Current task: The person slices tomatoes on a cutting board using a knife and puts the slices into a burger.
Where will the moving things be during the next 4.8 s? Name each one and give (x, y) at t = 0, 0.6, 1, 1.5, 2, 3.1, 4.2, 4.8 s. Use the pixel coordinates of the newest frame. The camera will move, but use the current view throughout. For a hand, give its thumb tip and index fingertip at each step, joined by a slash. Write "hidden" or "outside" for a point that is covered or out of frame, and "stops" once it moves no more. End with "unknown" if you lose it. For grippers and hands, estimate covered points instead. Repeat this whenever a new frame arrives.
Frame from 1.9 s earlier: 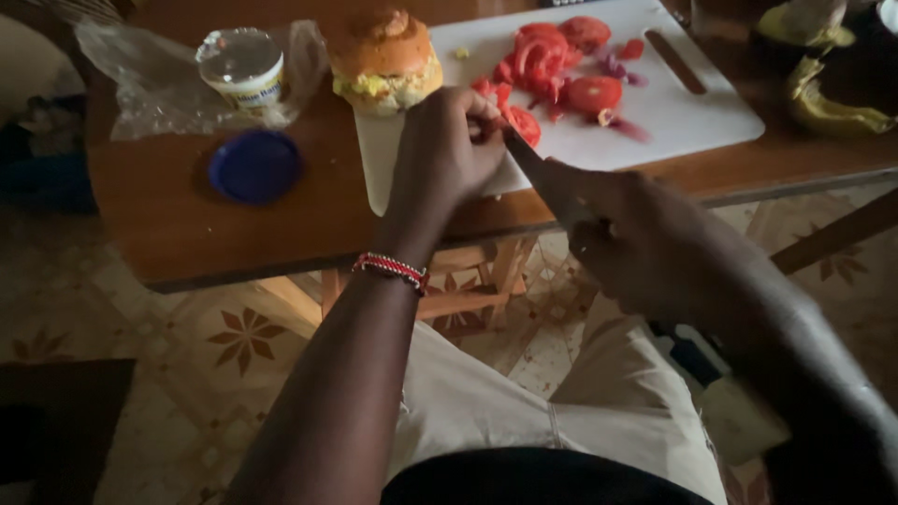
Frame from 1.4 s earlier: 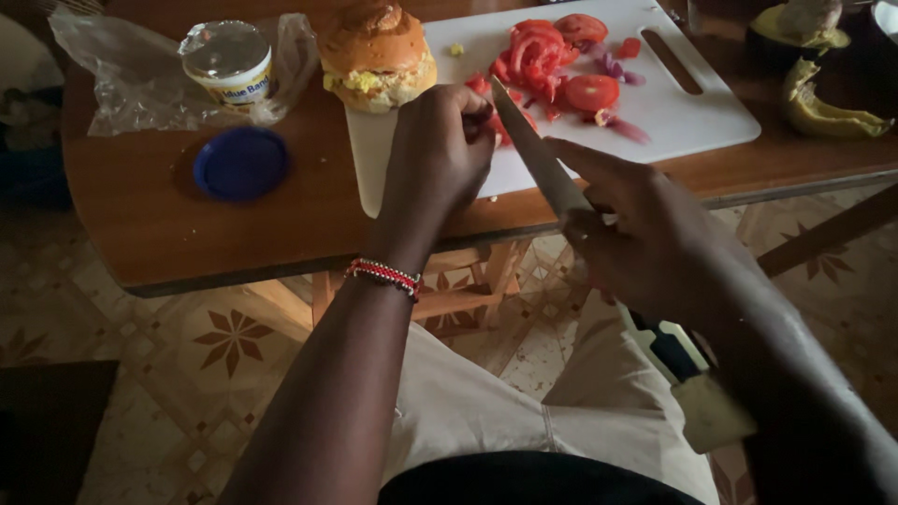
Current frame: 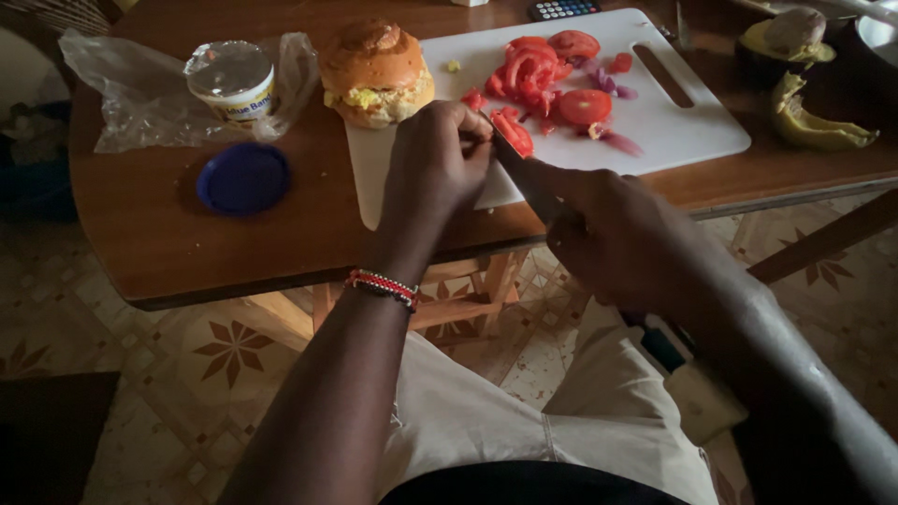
kitchen knife: (542, 196) (546, 199) (545, 196) (536, 197) (535, 197) (544, 201) (546, 207) (564, 215)
right hand: (576, 231)/(529, 178) (564, 232)/(549, 186) (559, 228)/(534, 180) (546, 215)/(546, 220) (550, 207)/(518, 174) (559, 231)/(523, 176) (555, 233)/(564, 232) (563, 238)/(542, 185)

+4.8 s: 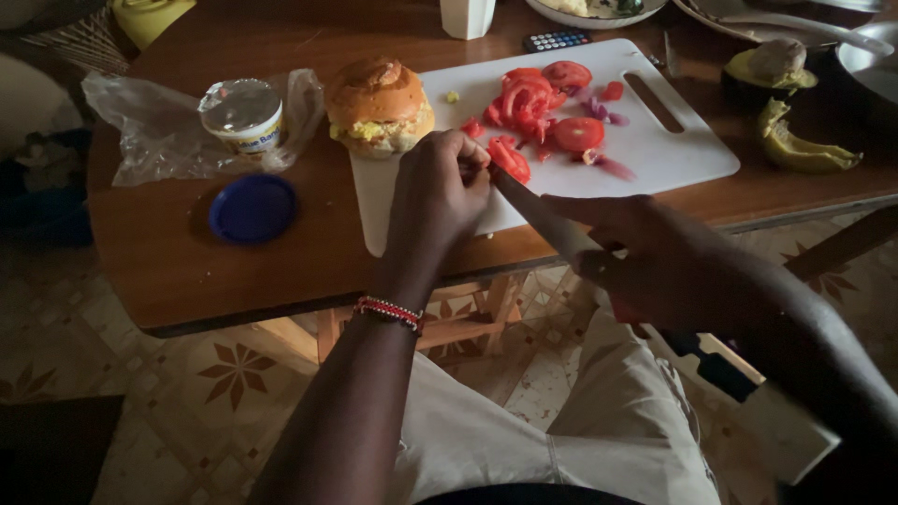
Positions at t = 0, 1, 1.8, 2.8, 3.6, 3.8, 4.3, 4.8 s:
kitchen knife: (563, 236) (546, 225) (538, 217) (544, 213) (542, 227) (540, 219) (545, 216) (551, 220)
left hand: (486, 169)/(478, 161) (490, 163)/(476, 154) (490, 165)/(482, 159) (492, 147)/(482, 145) (491, 152)/(471, 153) (495, 157)/(479, 155) (490, 151)/(483, 145) (484, 151)/(485, 144)
right hand: (562, 258)/(542, 206) (553, 248)/(555, 244) (563, 242)/(541, 220) (547, 223)/(502, 179) (545, 256)/(531, 216) (549, 249)/(543, 223) (546, 245)/(548, 218) (554, 257)/(547, 205)

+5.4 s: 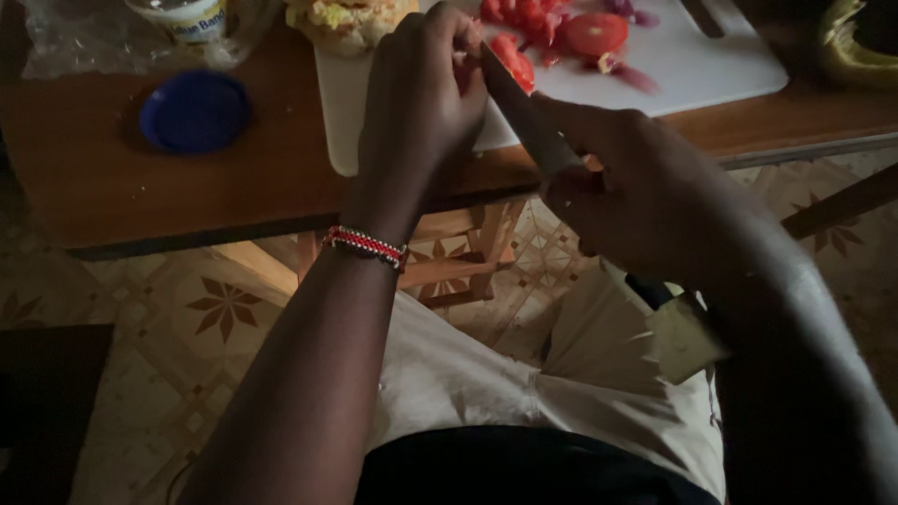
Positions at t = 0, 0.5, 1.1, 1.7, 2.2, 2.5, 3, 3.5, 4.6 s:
kitchen knife: (544, 143) (543, 151) (542, 150) (548, 144) (534, 145) (527, 144) (580, 125) (652, 100) (754, 79)
red tomato chunk: (480, 60) (478, 72) (481, 72) (473, 82) (473, 77) (472, 77) (478, 60) hidden hidden
left hand: (481, 59)/(471, 40) (472, 79)/(468, 30) (476, 78)/(475, 36) (479, 75)/(470, 56) (472, 74)/(456, 64) (467, 73)/(458, 72) (470, 67)/(465, 43) (568, 31)/outside (680, 11)/outside
right hand: (547, 190)/(540, 128) (543, 194)/(546, 148) (538, 196)/(545, 143) (542, 195)/(540, 105) (542, 194)/(529, 114) (539, 193)/(527, 140) (584, 180)/(586, 89) (651, 154)/(648, 60) (745, 135)/(765, 43)

